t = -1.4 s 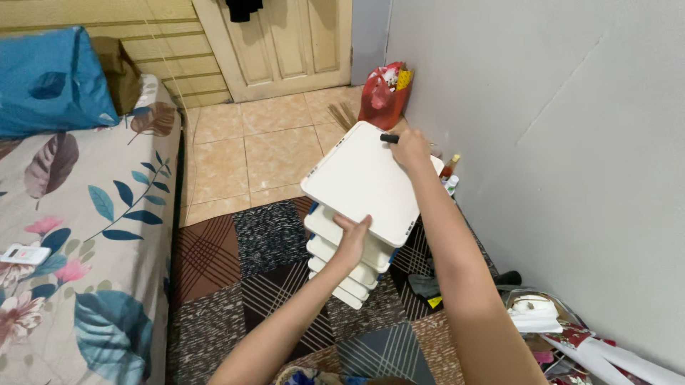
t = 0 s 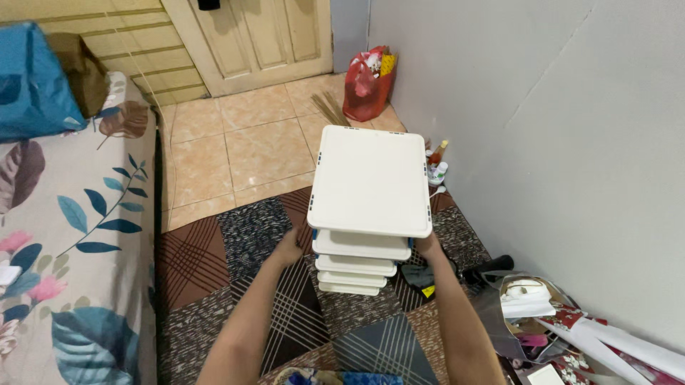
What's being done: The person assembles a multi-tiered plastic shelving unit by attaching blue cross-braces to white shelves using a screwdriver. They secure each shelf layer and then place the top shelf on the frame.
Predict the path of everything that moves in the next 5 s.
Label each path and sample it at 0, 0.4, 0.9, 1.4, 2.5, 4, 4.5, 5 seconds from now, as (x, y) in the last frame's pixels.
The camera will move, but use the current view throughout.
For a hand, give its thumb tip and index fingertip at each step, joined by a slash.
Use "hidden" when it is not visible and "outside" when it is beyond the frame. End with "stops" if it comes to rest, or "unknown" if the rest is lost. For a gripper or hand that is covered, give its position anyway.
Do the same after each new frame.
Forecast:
white and blue plastic shelving unit: (364, 214) (361, 216) (358, 144) (362, 74) (375, 74) (378, 131) (373, 188) (365, 217)
black-handled screwdriver: hidden hidden (406, 162) (427, 80) (450, 56) (435, 154) (416, 221) (406, 250)
left hand: (301, 247)/(300, 223) (320, 241)/(314, 234) (310, 162)/(311, 167) (300, 65)/(306, 77) (335, 82)/(320, 81) (325, 149)/(324, 147) (327, 213)/(323, 210) (321, 241)/(317, 234)
right hand: (413, 227)/(413, 229) (393, 246)/(395, 240) (401, 165)/(410, 163) (420, 75)/(427, 89) (442, 48)/(436, 61) (428, 153)/(427, 148) (411, 217)/(415, 213) (402, 245)/(406, 239)

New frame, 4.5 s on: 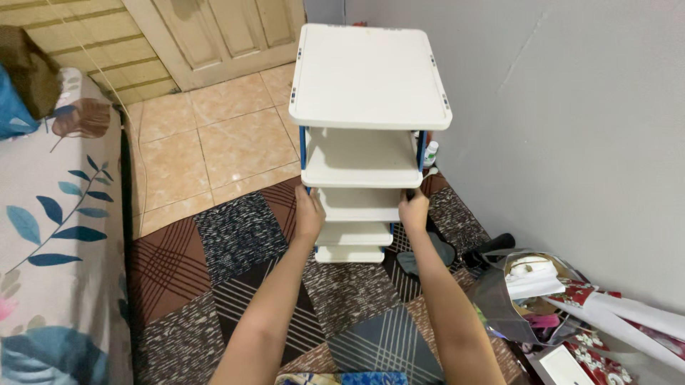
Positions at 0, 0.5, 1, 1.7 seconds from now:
white and blue plastic shelving unit: (362, 160) (355, 193) (353, 195) (355, 181)
black-handled screwdriver: (410, 194) (401, 226) (400, 229) outside
left hand: (314, 190)/(309, 187) (310, 221)/(305, 214) (311, 231)/(305, 219) (322, 249)/(305, 232)
right hand: (404, 189)/(408, 185) (396, 220)/(400, 214) (394, 226)/(400, 216) (594, 229)/(603, 212)

